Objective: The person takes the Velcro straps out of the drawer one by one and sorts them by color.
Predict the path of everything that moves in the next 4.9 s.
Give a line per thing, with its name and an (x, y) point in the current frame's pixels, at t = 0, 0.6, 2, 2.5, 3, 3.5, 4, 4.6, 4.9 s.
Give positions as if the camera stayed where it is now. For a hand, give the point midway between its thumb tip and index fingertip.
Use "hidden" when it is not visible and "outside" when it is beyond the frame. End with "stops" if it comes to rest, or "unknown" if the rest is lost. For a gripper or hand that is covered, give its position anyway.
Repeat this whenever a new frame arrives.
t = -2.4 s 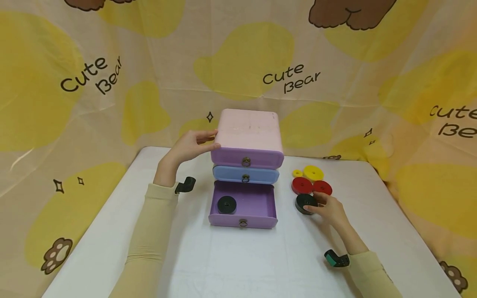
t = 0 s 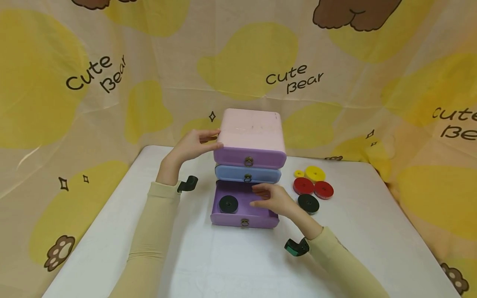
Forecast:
black Velcro strap roll: (229, 204) (229, 204) (229, 204) (233, 202) (240, 197) (248, 197) (265, 195) (283, 191) (291, 192)
right hand: (249, 196) (234, 198) (225, 206) (227, 203) (235, 199) (244, 199) (261, 196) (280, 192) (289, 191)

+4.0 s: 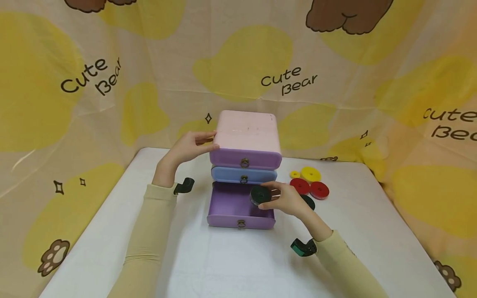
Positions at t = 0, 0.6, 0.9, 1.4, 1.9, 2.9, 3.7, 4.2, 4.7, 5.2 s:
black Velcro strap roll: (261, 195) (279, 192) (287, 192) (300, 195) (312, 199) (327, 202) (325, 205) stops
right hand: (257, 196) (275, 192) (284, 192) (297, 193) (309, 198) (324, 202) (323, 206) (322, 206) (323, 206) (325, 201)

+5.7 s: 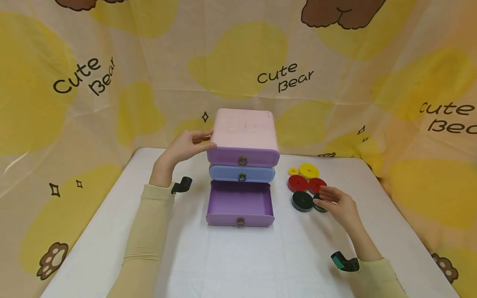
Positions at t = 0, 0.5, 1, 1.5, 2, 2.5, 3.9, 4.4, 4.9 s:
purple plastic drawer: (240, 205) (240, 205) (240, 205) (240, 205) (240, 205) (240, 206) (239, 194) (239, 190) (240, 188)
right hand: (315, 194) (294, 203) (275, 213) (258, 224) (242, 232) (239, 231) (237, 208) (238, 200) (238, 195)

